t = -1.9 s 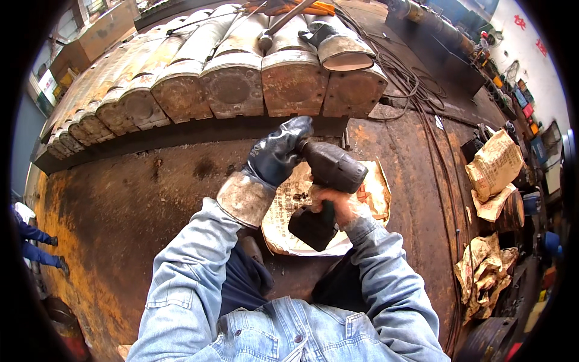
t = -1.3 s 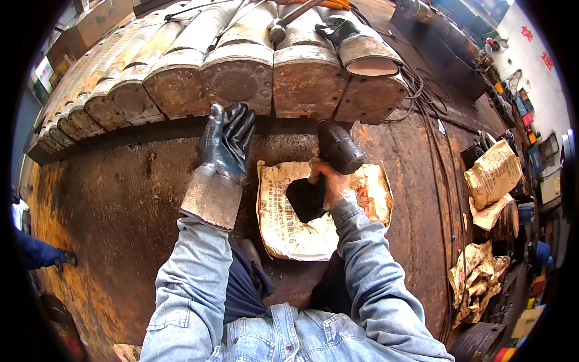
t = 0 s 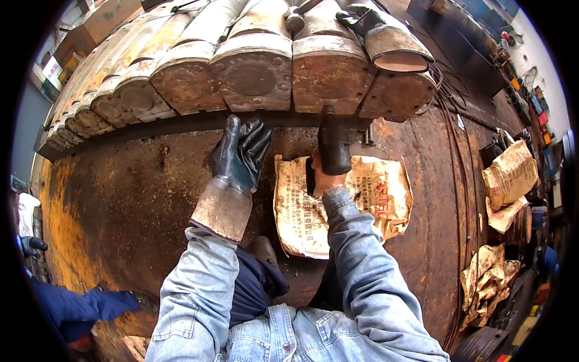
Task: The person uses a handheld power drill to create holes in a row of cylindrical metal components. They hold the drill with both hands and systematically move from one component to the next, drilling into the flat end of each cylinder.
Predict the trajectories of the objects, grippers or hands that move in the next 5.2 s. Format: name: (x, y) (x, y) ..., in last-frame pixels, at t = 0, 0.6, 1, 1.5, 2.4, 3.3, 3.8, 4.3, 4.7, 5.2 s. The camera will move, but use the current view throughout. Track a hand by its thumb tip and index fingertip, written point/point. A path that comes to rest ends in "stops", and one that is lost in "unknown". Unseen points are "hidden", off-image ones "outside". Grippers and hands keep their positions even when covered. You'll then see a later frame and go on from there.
black cordless power drill: (332, 151) (341, 149) (342, 166) (367, 185) (367, 180) (324, 139) (312, 140) (310, 142) (322, 144) (346, 186)
left hand: (231, 119)/(255, 123) (267, 111)/(283, 118) (304, 113)/(316, 129) (339, 120)/(346, 122) (323, 118)/(325, 114) (258, 110)/(266, 110) (238, 112)/(247, 112) (237, 118)/(245, 118) (258, 111)/(265, 114) (316, 115)/(340, 129)
right hand: (315, 152)/(319, 147) (319, 154)/(325, 156) (323, 180)/(325, 180) (349, 202)/(345, 201) (349, 201)/(347, 185) (302, 149)/(303, 141) (289, 147)/(292, 144) (290, 147)/(292, 144) (302, 150)/(306, 146) (326, 201)/(328, 200)

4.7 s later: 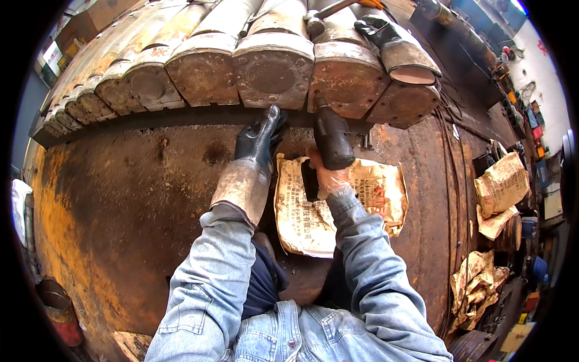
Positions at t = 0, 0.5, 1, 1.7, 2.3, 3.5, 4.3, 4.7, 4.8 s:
black cordless power drill: (330, 145) (354, 185) (379, 189) (374, 186) (369, 183) (345, 122) (328, 117) (348, 133) (356, 139)
left hand: (275, 108)/(278, 112) (331, 116)/(351, 132) (349, 124)/(363, 125) (343, 164)/(338, 147) (338, 163)/(341, 147) (298, 113)/(295, 119) (280, 110)/(283, 114) (291, 99)/(302, 108) (293, 96)/(310, 108)
right hand: (311, 149)/(314, 145) (335, 199)/(336, 198) (359, 208)/(356, 203) (355, 202)/(360, 200) (353, 197)/(356, 190) (320, 132)/(325, 121) (315, 125)/(323, 112) (328, 146)/(332, 135) (332, 152)/(335, 141)

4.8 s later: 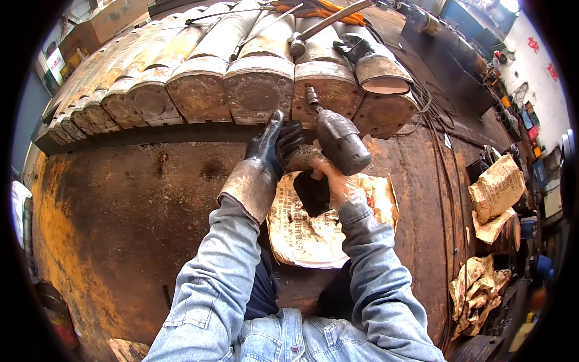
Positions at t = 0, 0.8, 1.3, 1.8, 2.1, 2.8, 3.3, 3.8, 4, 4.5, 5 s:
black cordless power drill: (337, 150) (316, 137) (322, 133) (327, 137) (334, 145) (349, 191) (364, 199) (364, 199) (368, 198) (399, 212) (421, 208)
left hand: (277, 113)/(294, 123) (269, 109)/(290, 120) (263, 110)/(285, 120) (263, 107)/(283, 118) (271, 105)/(290, 116) (313, 116)/(340, 127) (340, 133)/(354, 133) (335, 126)/(345, 134) (339, 129)/(358, 141) (340, 171)/(330, 171) (282, 211)/(266, 216)
right hand: (314, 163)/(318, 153) (308, 145)/(316, 133) (310, 141)/(312, 134) (308, 147)/(310, 135) (314, 157)/(312, 152) (327, 210)/(326, 208) (344, 219)/(343, 212) (347, 216)/(342, 214) (349, 219)/(345, 206) (379, 226)/(383, 204) (402, 222)/(394, 215)

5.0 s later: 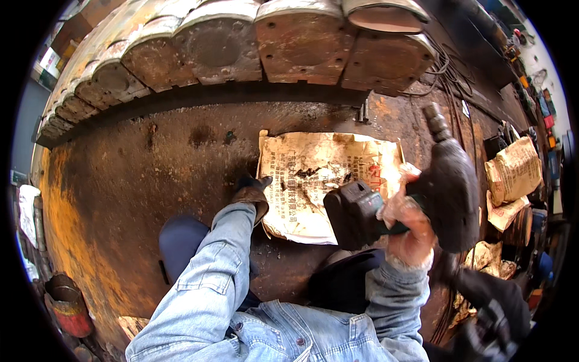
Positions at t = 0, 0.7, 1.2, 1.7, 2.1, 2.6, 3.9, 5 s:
black cordless power drill: (434, 199) (411, 181) (376, 169) (354, 164) (357, 171) (318, 173) (209, 150) (247, 185)
flat brown printed paper sack: (327, 184) (324, 178) (266, 158) (243, 156) (232, 161) stops
left hand: (271, 179)/(256, 184) (260, 173)/(253, 177) (201, 161)/(193, 163) (177, 138)/(171, 138) (154, 162)/(147, 159) (197, 321)/(193, 316) (166, 255)/(170, 257) (116, 151)/(116, 136)
right hand: (405, 216)/(396, 204) (389, 201)/(374, 203) (348, 183)/(348, 155) (325, 177)/(330, 152) (327, 187)/(331, 155) (285, 204)/(285, 167) (179, 158)/(224, 138) (230, 188)/(234, 188)

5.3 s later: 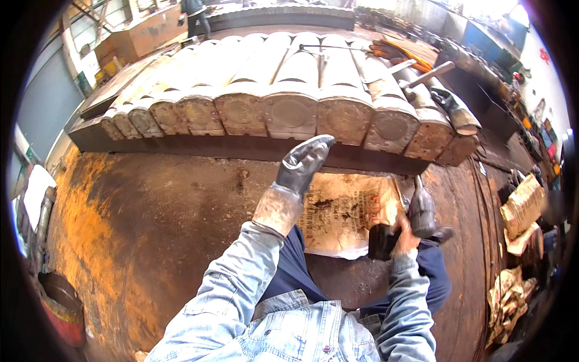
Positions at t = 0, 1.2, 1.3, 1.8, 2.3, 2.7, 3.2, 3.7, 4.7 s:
black cordless power drill: (416, 217) (409, 158) (407, 158) (411, 158) (414, 161) (418, 168) (400, 184) (394, 184) (391, 186)
left hand: (321, 150)/(322, 140) (330, 143)/(340, 149) (330, 144)/(340, 151) (348, 142)/(353, 151) (363, 136)/(369, 147) (364, 134)/(376, 149) (379, 133)/(397, 145) (368, 139)/(376, 141) (360, 138)/(366, 142)
right hand: (398, 217)/(402, 214) (395, 158)/(395, 150) (393, 160)/(396, 152) (400, 165)/(403, 164) (403, 166)/(404, 164) (403, 174)/(404, 166) (387, 199)/(384, 186) (383, 199)/(378, 187) (379, 200)/(376, 191)

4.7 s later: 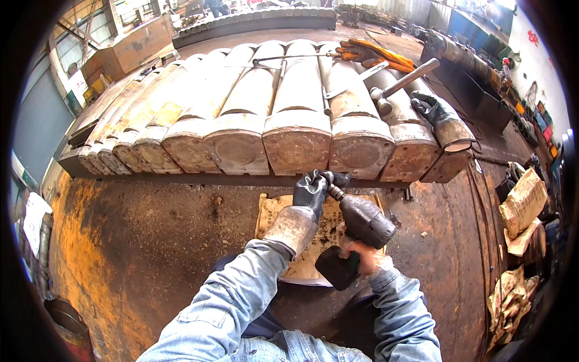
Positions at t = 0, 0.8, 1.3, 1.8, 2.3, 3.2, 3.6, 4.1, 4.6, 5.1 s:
black cordless power drill: (362, 228) (360, 229) (357, 228) (359, 226) (358, 228) (389, 204) (378, 202) (381, 202) (389, 206) (374, 234)
left hand: (325, 173)/(333, 177) (312, 174)/(325, 180) (318, 173)/(332, 179) (321, 175)/(327, 180) (323, 177)/(334, 184) (324, 215)/(321, 201) (325, 191)/(330, 184) (318, 178)/(344, 185) (328, 177)/(347, 187) (344, 180)/(361, 193)
right hand: (347, 246)/(345, 233) (344, 244)/(343, 239) (339, 248)/(336, 232) (343, 246)/(339, 231) (342, 246)/(339, 233) (374, 208)/(370, 208) (365, 209)/(368, 205) (368, 200)/(377, 184) (373, 214)/(376, 212) (354, 247)/(356, 240)

